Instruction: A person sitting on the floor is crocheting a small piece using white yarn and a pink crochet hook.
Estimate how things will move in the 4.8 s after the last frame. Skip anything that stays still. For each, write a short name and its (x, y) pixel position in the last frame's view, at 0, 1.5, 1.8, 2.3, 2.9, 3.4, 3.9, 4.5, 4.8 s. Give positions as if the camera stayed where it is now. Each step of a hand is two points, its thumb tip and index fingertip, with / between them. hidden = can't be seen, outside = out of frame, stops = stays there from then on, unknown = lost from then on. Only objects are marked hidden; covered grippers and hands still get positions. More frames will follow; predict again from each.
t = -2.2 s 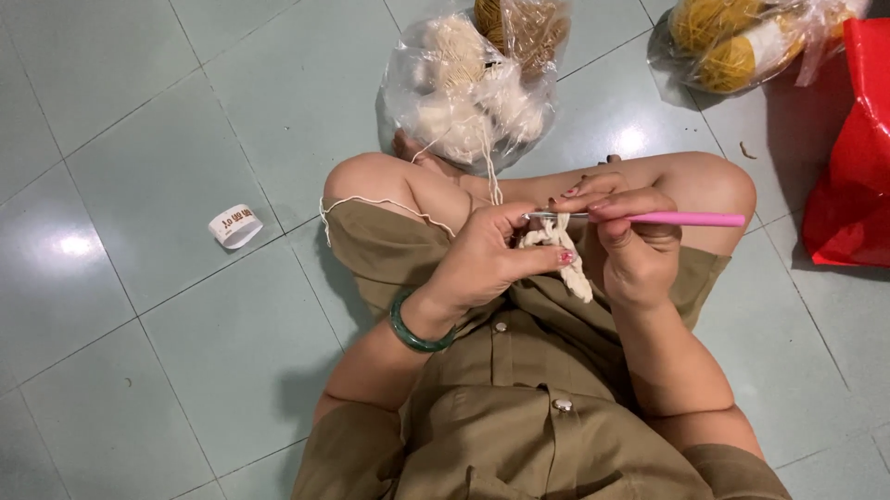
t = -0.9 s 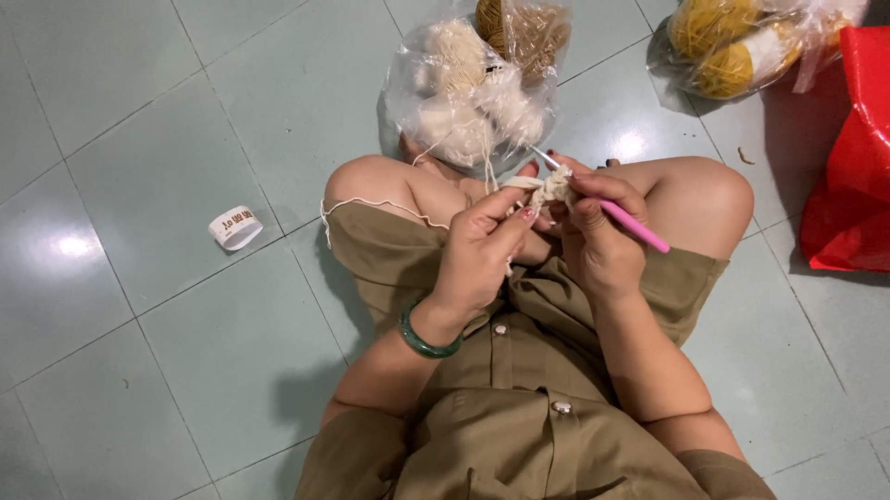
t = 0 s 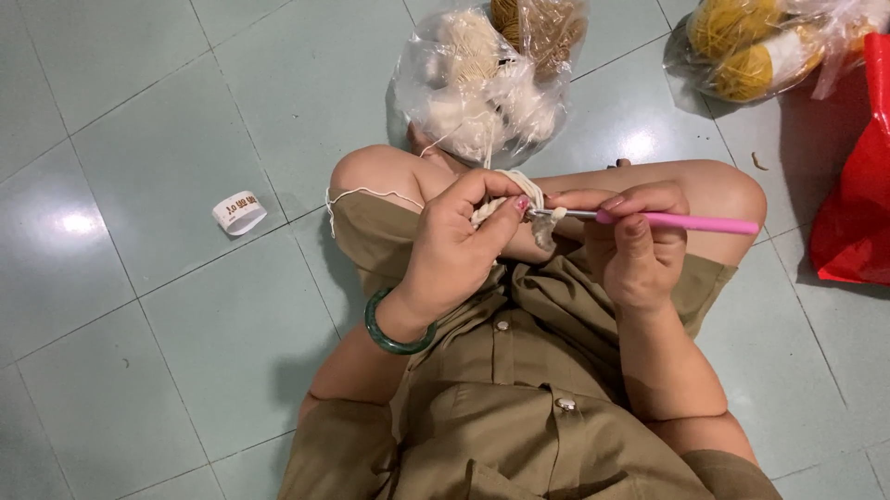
pink crochet hook: (645, 219) (641, 245) (645, 240) (608, 151) (583, 165) (634, 161) (622, 247) (676, 187) (646, 206)
white yarn crochet piece: (537, 218) (542, 218) (544, 222) (576, 209) (580, 203) (557, 201) (564, 180) (574, 224) (573, 274)
left hand: (527, 200)/(532, 198) (532, 185)/(540, 185) (543, 189)/(545, 182) (551, 168)/(542, 180) (566, 163)/(555, 177) (540, 174)/(556, 163) (553, 182)/(559, 153) (513, 282)/(513, 253) (522, 300)/(492, 260)
right hand: (646, 217)/(623, 215) (608, 225)/(599, 218) (612, 222)/(600, 213) (622, 139)/(595, 149) (603, 145)/(576, 160) (630, 160)/(609, 153) (572, 234)/(573, 209) (647, 208)/(631, 198) (626, 238)/(607, 239)

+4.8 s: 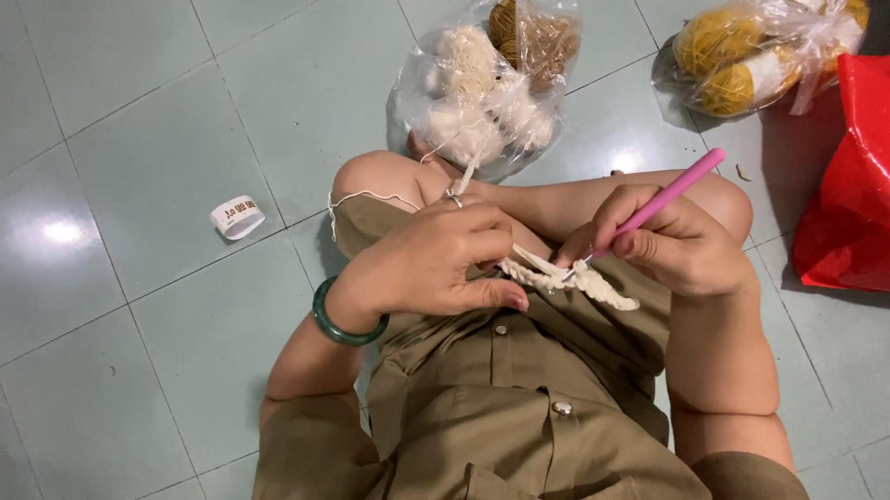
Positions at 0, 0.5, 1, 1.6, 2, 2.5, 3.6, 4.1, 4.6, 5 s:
pink crochet hook: (642, 215) (637, 181) (624, 249) (615, 258) (661, 231) (665, 201) (635, 255) (650, 241) (649, 226) (683, 262)
white yarn crochet piece: (573, 279) (545, 218) (566, 180) (571, 205) (552, 213) (547, 212) (572, 255) (593, 239) (603, 267) (600, 286)
left hand: (524, 303)/(494, 265) (545, 240)/(541, 200) (560, 183)/(562, 161) (577, 215)/(566, 169) (551, 219)/(560, 177) (525, 227)/(553, 189) (572, 236)/(578, 220) (570, 234)/(578, 225) (527, 225)/(558, 226) (564, 297)/(584, 258)
right hand: (623, 246)/(605, 247) (592, 199)/(575, 193) (566, 231)/(574, 217) (577, 261)/(584, 241) (648, 250)/(617, 222) (654, 205)/(630, 190) (610, 273)/(582, 240) (640, 254)/(607, 221) (679, 229)/(625, 234) (665, 281)/(635, 261)

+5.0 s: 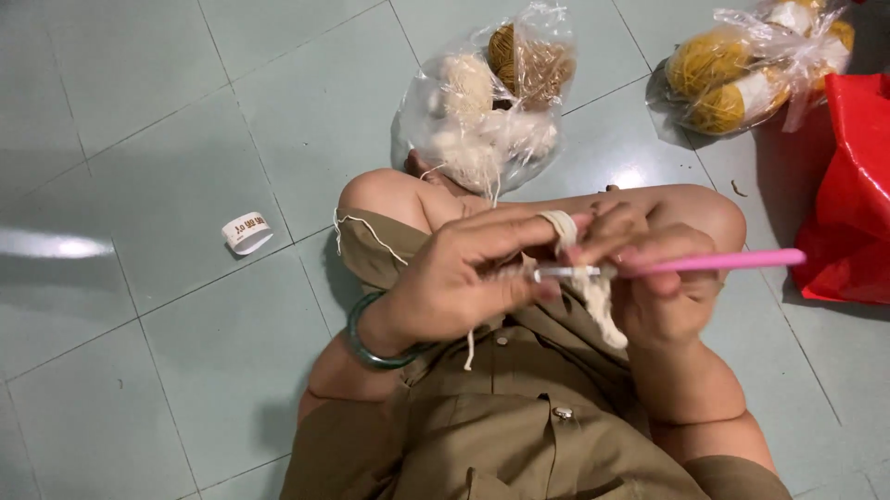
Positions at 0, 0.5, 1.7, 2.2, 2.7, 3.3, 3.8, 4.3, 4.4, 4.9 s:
pink crochet hook: (667, 265) (628, 277) (660, 247) (641, 225) (645, 239) (635, 238) (629, 234) (630, 202) (631, 197) (613, 196)
white yarn crochet piece: (590, 289) (590, 235) (568, 267) (543, 236) (538, 261) (551, 248) (547, 256) (564, 223) (569, 220) (561, 232)
left hand: (556, 299)/(574, 262) (572, 241)/(566, 189) (532, 262)/(542, 209) (560, 276)/(549, 184) (547, 266)/(567, 192) (555, 252)/(552, 215) (553, 261)/(560, 224) (551, 231)/(549, 209) (547, 222)/(547, 200) (524, 229)/(535, 229)
right hand: (651, 284)/(622, 265) (601, 282)/(604, 249) (662, 270)/(622, 252) (651, 232)/(615, 225) (647, 252)/(615, 240) (630, 255)/(608, 235) (616, 250)/(592, 220) (639, 213)/(605, 197) (646, 204)/(610, 190) (633, 194)/(598, 190)

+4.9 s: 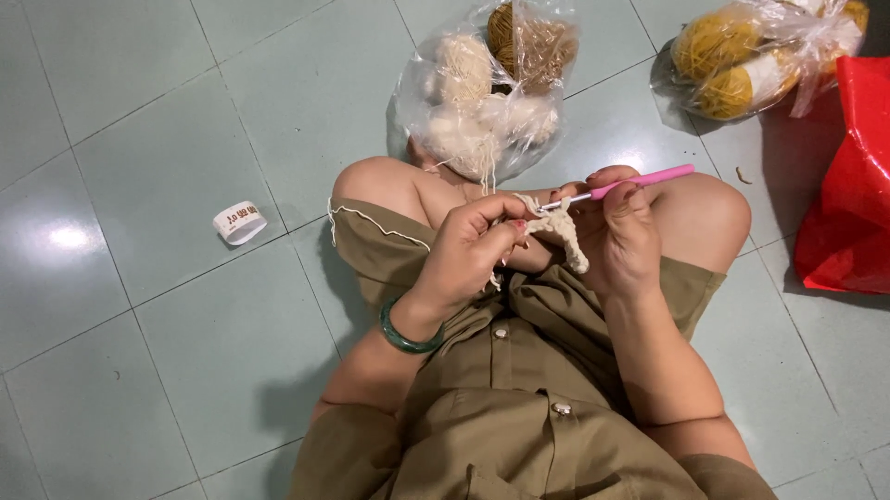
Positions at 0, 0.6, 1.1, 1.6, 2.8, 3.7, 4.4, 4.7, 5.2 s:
pink crochet hook: (615, 187) (627, 223) (636, 218) (648, 215) (649, 221) (661, 240) (660, 243) (637, 206) (577, 198)
white yarn crochet piece: (560, 226) (558, 241) (543, 244) (552, 254) (549, 249) (553, 253) (548, 253) (552, 254) (564, 256)
left hand: (522, 224)/(534, 224) (531, 221)/(539, 204) (521, 219)/(535, 210) (524, 231)/(536, 221) (524, 226)/(530, 219) (522, 235)/(541, 224) (533, 250)/(550, 234) (532, 235)/(544, 230) (546, 205)/(554, 212)
right hand: (636, 186)/(599, 182) (632, 239)/(596, 219) (640, 230)/(607, 218) (657, 221)/(620, 216) (659, 232)/(620, 219) (660, 248)/(623, 229) (648, 251)/(615, 237) (636, 215)/(602, 211) (589, 191)/(569, 211)

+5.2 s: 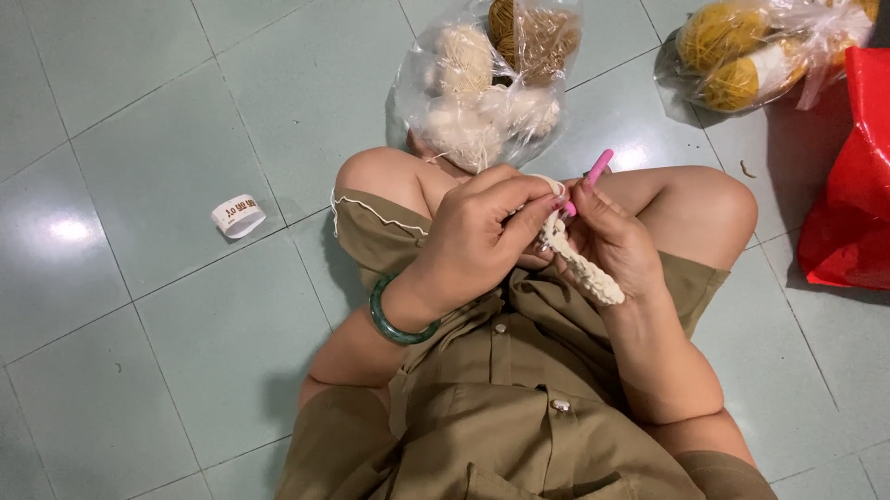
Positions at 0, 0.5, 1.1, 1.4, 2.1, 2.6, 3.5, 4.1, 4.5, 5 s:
pink crochet hook: (578, 192) (644, 203) (630, 226) (613, 273) (617, 268) (641, 241) (646, 241) (643, 283) (652, 285) (653, 254)
white yarn crochet piece: (565, 250) (544, 239) (538, 241) (541, 227) (558, 216) (544, 211) (566, 264) (562, 281) (587, 280) (582, 257)
left hand: (547, 199)/(554, 206) (513, 245)/(527, 247) (530, 261)/(518, 243) (537, 226)/(535, 208) (557, 228)/(551, 194) (528, 231)/(537, 186) (533, 233)/(552, 224) (552, 253)/(553, 260) (558, 262)/(554, 264) (549, 268)/(563, 238)
right hand: (590, 184)/(570, 205) (604, 217)/(584, 215) (580, 254)/(560, 241) (544, 259)/(549, 236) (572, 264)/(576, 239) (604, 256)/(590, 229) (631, 255)/(598, 236) (612, 307)/(584, 270) (628, 305)/(605, 268) (634, 271)/(605, 242)

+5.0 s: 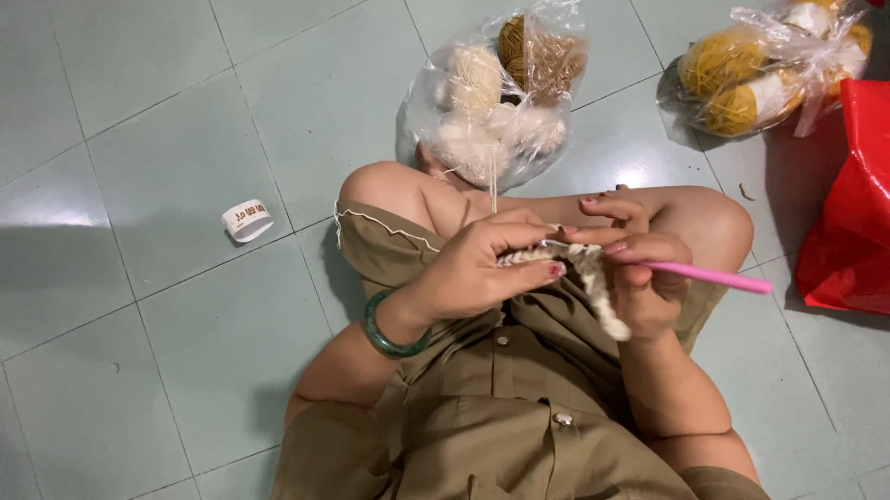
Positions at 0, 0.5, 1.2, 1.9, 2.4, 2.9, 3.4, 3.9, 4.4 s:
pink crochet hook: (656, 265) (649, 239) (794, 198) hidden hidden hidden (746, 96) (620, 157) (620, 187)
white yarn crochet piece: (587, 267) (590, 262) (704, 243) (792, 73) (769, 102) (741, 137) (706, 183) (585, 209) (589, 237)
left hand: (555, 276)/(569, 248) (554, 257)/(571, 219) (596, 184)/(637, 141) (519, 167)/(530, 164) (484, 141)/(480, 147) (484, 129)/(472, 133) (416, 128)/(439, 96) (528, 175)/(541, 160) (532, 220)/(552, 228)
right hand: (638, 282)/(610, 253) (653, 252)/(618, 234) (841, 207)/(799, 185) (815, 51)/(818, 21) unknown

